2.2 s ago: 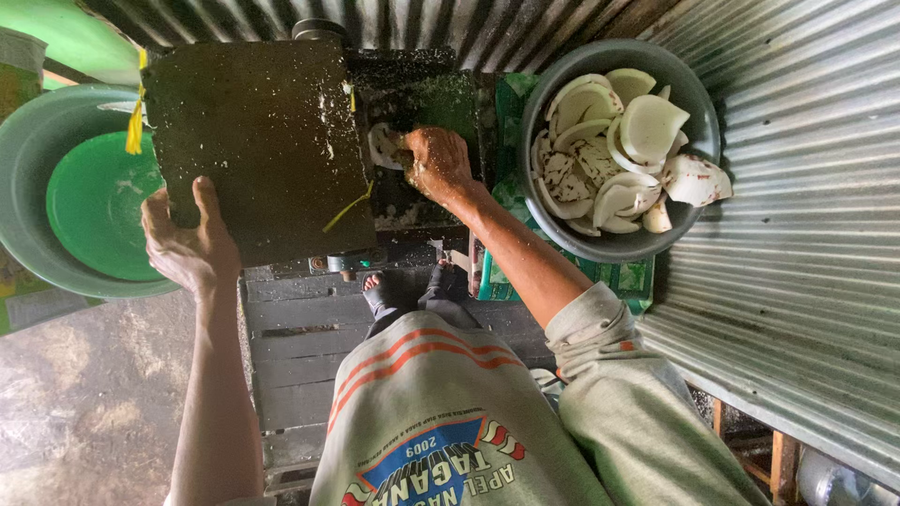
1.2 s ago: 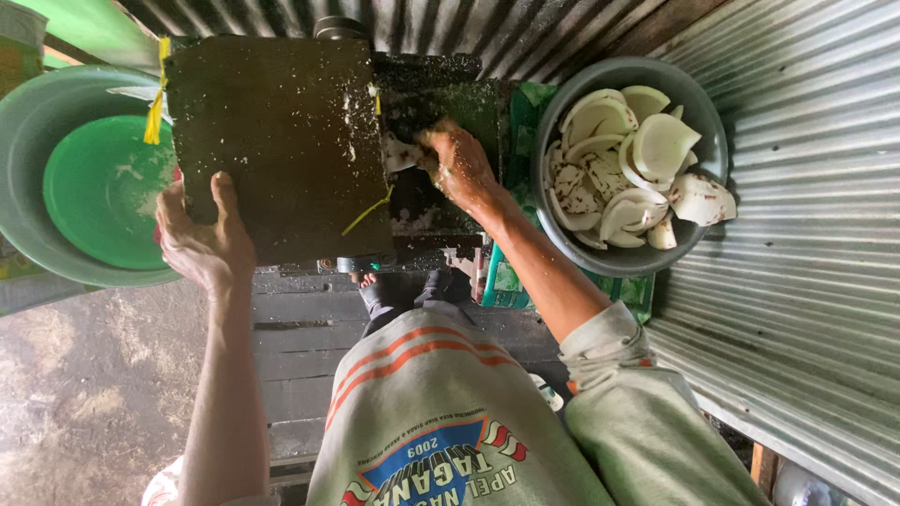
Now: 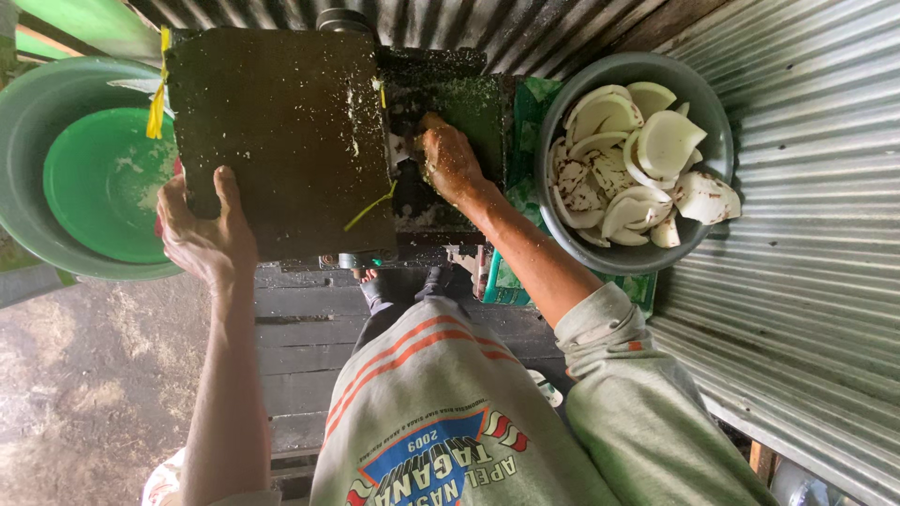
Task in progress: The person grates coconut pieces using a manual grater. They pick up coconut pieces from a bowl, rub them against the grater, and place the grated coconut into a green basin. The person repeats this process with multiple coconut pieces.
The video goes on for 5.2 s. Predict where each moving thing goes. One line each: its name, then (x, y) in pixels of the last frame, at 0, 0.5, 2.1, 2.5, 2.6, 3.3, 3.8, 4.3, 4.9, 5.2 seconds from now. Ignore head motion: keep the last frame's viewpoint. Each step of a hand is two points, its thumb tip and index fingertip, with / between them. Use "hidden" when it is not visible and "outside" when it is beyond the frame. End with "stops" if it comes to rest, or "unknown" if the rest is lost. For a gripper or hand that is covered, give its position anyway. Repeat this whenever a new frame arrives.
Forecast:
brown-speckled coconut piece: (578, 186) (578, 186) (578, 186) (578, 186) (578, 186) (575, 191) (601, 154) (631, 184) (466, 132) (432, 144)
left hand: (222, 171)/(198, 188) (222, 169)/(195, 187) (169, 183)/(168, 179) (237, 163)/(198, 180) (240, 166)/(225, 177) (208, 194)/(192, 202) (215, 185)/(188, 190) (217, 179)/(191, 178) (218, 168)/(189, 182) (219, 168)/(187, 180)
right hand: (434, 136)/(439, 156) (421, 154)/(408, 150) (422, 156)/(414, 148) (604, 149)/(605, 154) (583, 156)/(582, 162) (590, 146)/(591, 151) (604, 161)/(600, 157) (671, 173)/(651, 156) (471, 163)/(495, 93) (431, 176)/(459, 103)

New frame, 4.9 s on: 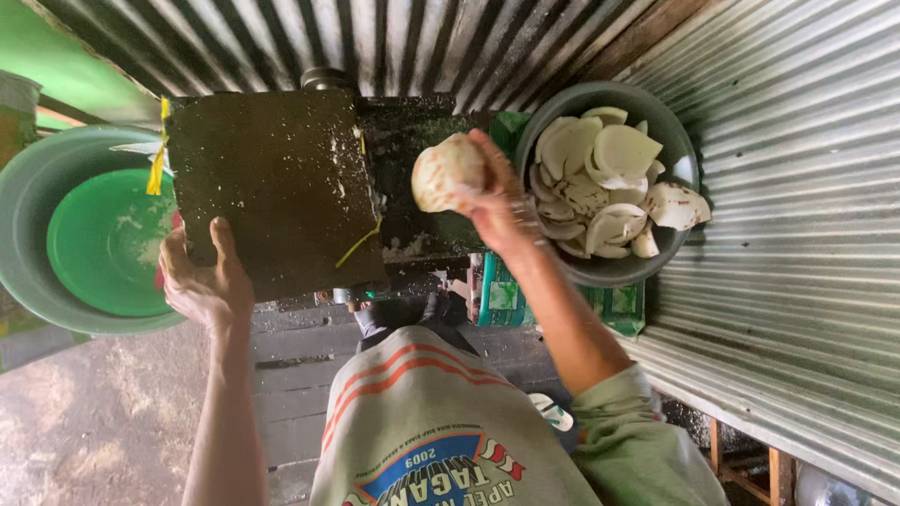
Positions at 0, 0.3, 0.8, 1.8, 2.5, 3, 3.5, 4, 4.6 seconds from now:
brown-speckled coconut piece: (447, 173) (419, 185) (403, 184) (396, 183) (394, 191) (390, 202) (403, 195) (400, 184) (397, 181)
right hand: (455, 198)/(472, 132) (420, 212)/(440, 144) (411, 204)/(419, 146) (397, 203)/(408, 151) (409, 205)/(392, 150) (405, 221)/(407, 172) (427, 213)/(425, 194) (414, 210)/(411, 155) (409, 216)/(403, 173)

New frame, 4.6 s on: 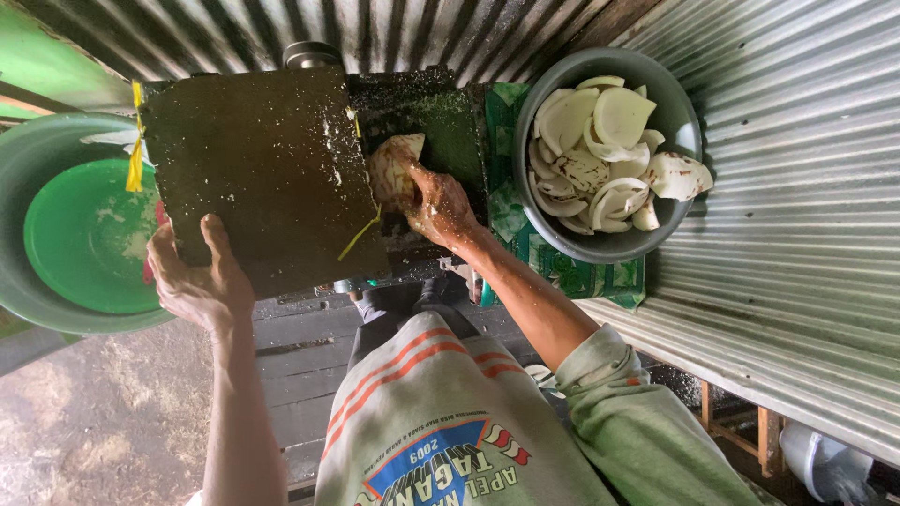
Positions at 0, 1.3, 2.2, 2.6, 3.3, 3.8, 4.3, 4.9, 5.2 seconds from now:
right hand: (408, 205)/(400, 160) (423, 171)/(414, 119) (406, 165)/(403, 140) (412, 197)/(414, 170) (426, 191)/(415, 187) (419, 195)/(406, 185) (405, 188)/(402, 182) (412, 180)/(403, 163) (412, 182)/(405, 168)

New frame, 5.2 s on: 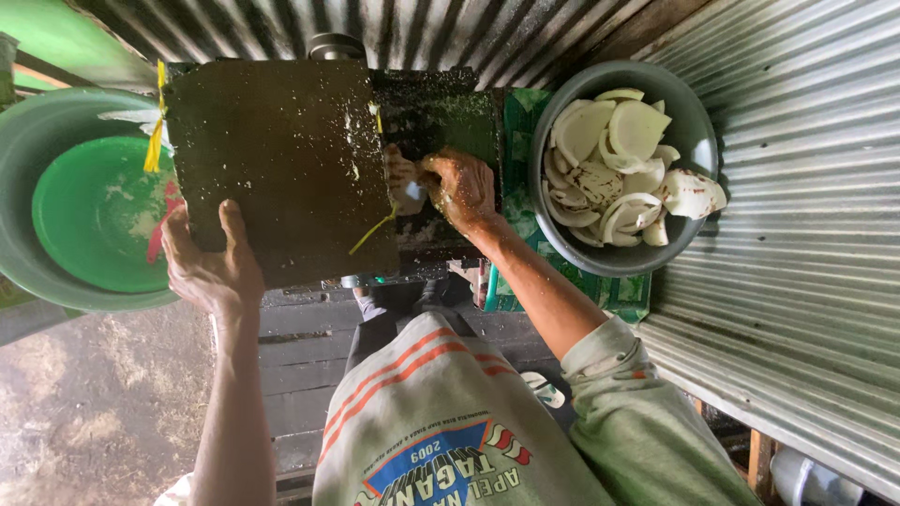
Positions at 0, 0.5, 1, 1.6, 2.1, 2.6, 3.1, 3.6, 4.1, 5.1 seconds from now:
right hand: (428, 179)/(423, 164) (432, 173)/(418, 163) (425, 173)/(417, 163) (416, 185)/(422, 173) (418, 179)/(415, 178) (406, 173)/(399, 174) (422, 165)/(412, 150) (420, 154)/(409, 150) (413, 144)/(417, 166) (412, 164)/(401, 164)

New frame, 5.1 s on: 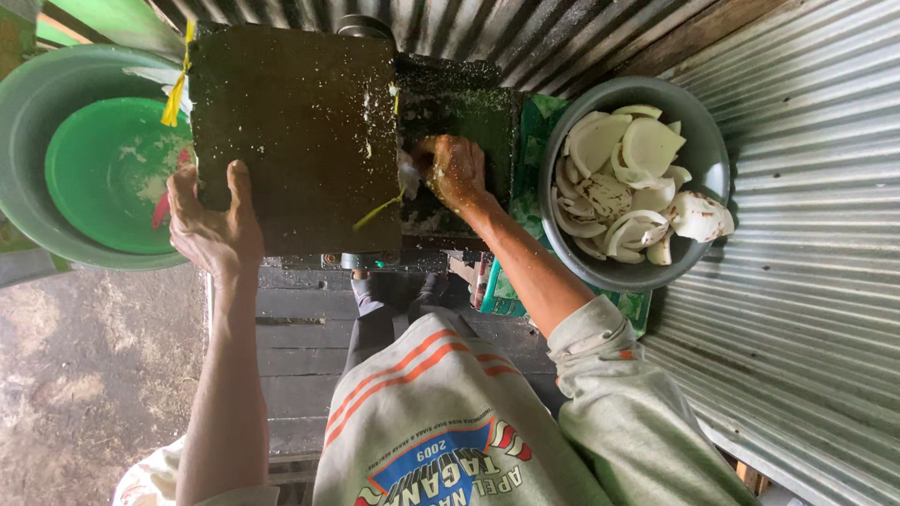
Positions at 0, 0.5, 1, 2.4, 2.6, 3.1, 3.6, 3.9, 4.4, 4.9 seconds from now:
large white cup-shaped coconut piece: (650, 146) (650, 146) (670, 146) (596, 137) (507, 152) (438, 179) (426, 172) stops
left hand: (236, 166)/(200, 176) (229, 165)/(201, 174) (232, 176)/(202, 182) (218, 181)/(186, 178) (227, 171)/(191, 176) (226, 167)/(188, 173) stops
right hand: (427, 154)/(416, 153) (427, 147)/(425, 157) (640, 147)/(646, 143) (645, 146)/(646, 105) (546, 151)/(541, 110) (451, 199)/(457, 149) (433, 185)/(438, 143) (433, 190)/(438, 148) (439, 193)/(442, 155) (427, 194)/(437, 140)

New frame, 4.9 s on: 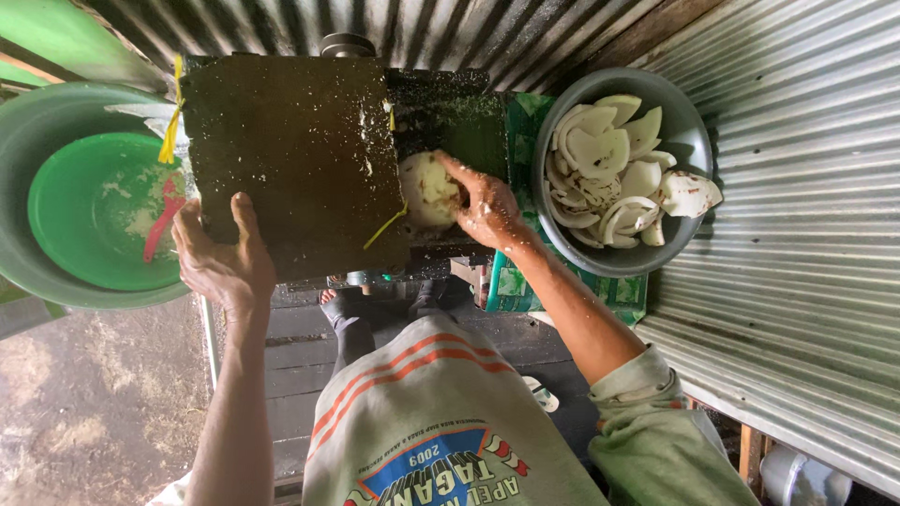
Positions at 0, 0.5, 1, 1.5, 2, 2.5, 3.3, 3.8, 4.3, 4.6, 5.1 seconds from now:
right hand: (435, 205)/(441, 151) (446, 190)/(447, 160) (445, 189)/(449, 183) (447, 184)/(450, 188) (439, 187)/(441, 152) (440, 191)/(433, 162) (447, 195)/(447, 150) (441, 188)/(440, 150) (440, 192)/(436, 147) (428, 187)/(431, 147) (453, 173)/(433, 148)

